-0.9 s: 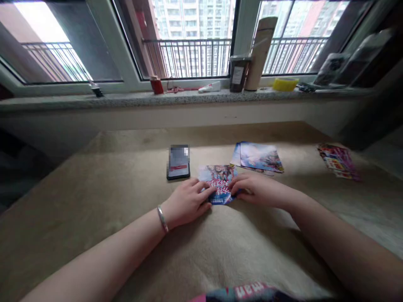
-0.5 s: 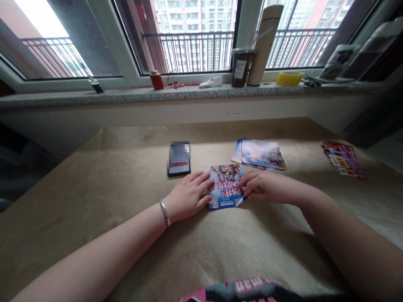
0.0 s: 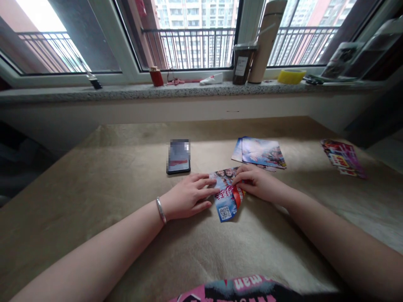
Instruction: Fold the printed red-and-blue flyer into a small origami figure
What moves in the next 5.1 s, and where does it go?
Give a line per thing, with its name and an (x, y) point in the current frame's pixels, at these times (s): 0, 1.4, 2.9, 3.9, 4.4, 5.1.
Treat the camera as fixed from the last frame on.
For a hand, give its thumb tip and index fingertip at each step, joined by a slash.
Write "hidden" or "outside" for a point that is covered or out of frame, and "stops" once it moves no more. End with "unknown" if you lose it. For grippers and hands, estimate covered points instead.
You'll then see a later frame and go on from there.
left hand: (211, 204)/(221, 193) (206, 199)/(215, 189) (205, 195)/(213, 189) (204, 194)/(212, 189) (205, 191)/(212, 189) (204, 191)/(212, 187)
right hand: (237, 184)/(232, 186) (240, 183)/(227, 178) (242, 187)/(225, 189) (240, 191)/(222, 185) (231, 193)/(217, 184) (228, 191)/(216, 183)

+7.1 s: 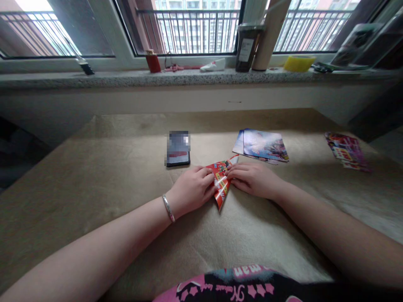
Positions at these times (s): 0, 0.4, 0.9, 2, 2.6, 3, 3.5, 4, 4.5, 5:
left hand: (218, 187)/(216, 182) (218, 187)/(220, 176) (219, 188)/(223, 177) (219, 190)/(230, 187) unknown
right hand: (232, 182)/(226, 181) (233, 182)/(231, 184) (236, 184)/(232, 186) (239, 183)/(233, 186) (241, 179)/(234, 181) (241, 175)/(235, 176) (241, 172)/(236, 172) (239, 172)/(236, 171) (241, 168)/(238, 168) (242, 165)/(240, 165)

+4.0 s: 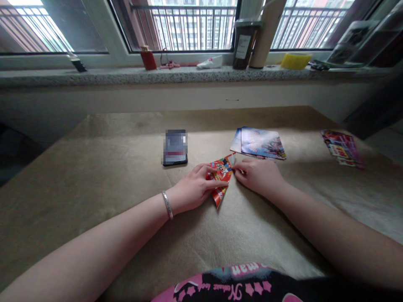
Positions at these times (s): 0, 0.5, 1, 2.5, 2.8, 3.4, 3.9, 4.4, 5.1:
red-and-blue printed flyer: (220, 177) (220, 177) (221, 177) (221, 177) (219, 175) (218, 170) (216, 165) stops
left hand: (216, 189)/(228, 185) (216, 189)/(227, 185) (216, 189)/(227, 186) (216, 186)/(226, 184) (222, 210)/(228, 195) (214, 198)/(224, 190) (204, 178)/(215, 178) (209, 180)/(219, 175) (210, 186)/(211, 176)
right hand: (236, 170)/(233, 170) (238, 167)/(235, 166) (239, 163)/(237, 164) (232, 178)/(227, 178) (231, 176)/(228, 177) (234, 172)/(230, 168) (236, 174)/(232, 173) (229, 176)/(219, 176) (231, 176)/(220, 176)

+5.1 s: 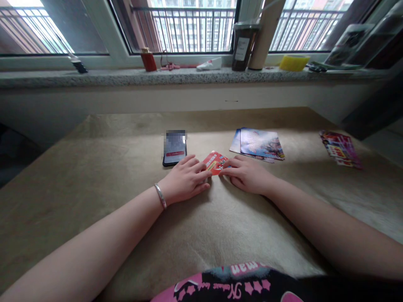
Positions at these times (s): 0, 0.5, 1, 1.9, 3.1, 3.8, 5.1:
red-and-blue printed flyer: (215, 165) (214, 165) (212, 166) (213, 165) (215, 166) (216, 166) (214, 176)
left hand: (210, 186)/(211, 176) (201, 179)/(200, 179) (187, 179)/(189, 181) (199, 185)/(210, 178) (186, 175)/(191, 181) (181, 175)/(188, 183) (190, 178)/(200, 177)
right hand: (230, 176)/(220, 176) (231, 175)/(220, 176) (231, 175)/(220, 176) (227, 179)/(213, 174) (245, 171)/(235, 177) (258, 169)/(249, 176) (240, 173)/(227, 172)

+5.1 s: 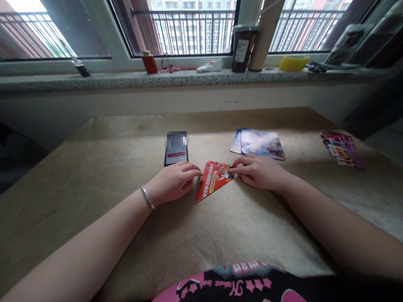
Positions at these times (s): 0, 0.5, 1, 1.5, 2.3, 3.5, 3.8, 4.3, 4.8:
red-and-blue printed flyer: (215, 177) (215, 178) (216, 182) (217, 185) (218, 179) (222, 175) (226, 171) stops
left hand: (192, 179)/(202, 178) (203, 187)/(213, 178) (201, 186)/(212, 173) (205, 191)/(211, 176) (212, 187)/(212, 174) (208, 184)/(209, 183) (208, 185)/(209, 184) (208, 185)/(210, 185) (211, 191)/(218, 173)
right hand: (241, 174)/(229, 173) (233, 168)/(231, 168) (227, 180)/(220, 164) (227, 185)/(218, 165) (226, 197)/(217, 181) (233, 176)/(238, 181) (238, 170)/(246, 175) (244, 170)/(250, 175) (242, 172)/(233, 171)

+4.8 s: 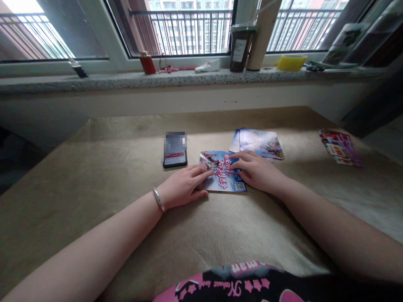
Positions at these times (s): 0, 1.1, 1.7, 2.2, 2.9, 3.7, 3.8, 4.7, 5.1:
red-and-blue printed flyer: (222, 172) (222, 173) (222, 181) (221, 183) (219, 183) (216, 182) stops
left hand: (208, 192)/(216, 173) (205, 191)/(213, 186) (205, 193)/(214, 177) (205, 187)/(220, 179) (204, 186)/(213, 178) (198, 182)/(209, 179) (199, 182)/(211, 179) (206, 183)/(212, 175) (204, 181)/(211, 175)
right hand: (240, 172)/(231, 171) (239, 177)/(232, 181) (239, 169)/(229, 166) (230, 169)/(227, 171) (230, 186)/(217, 175) (222, 191)/(210, 174) (222, 192)/(210, 174) (221, 191)/(210, 173) (222, 189)/(211, 175)

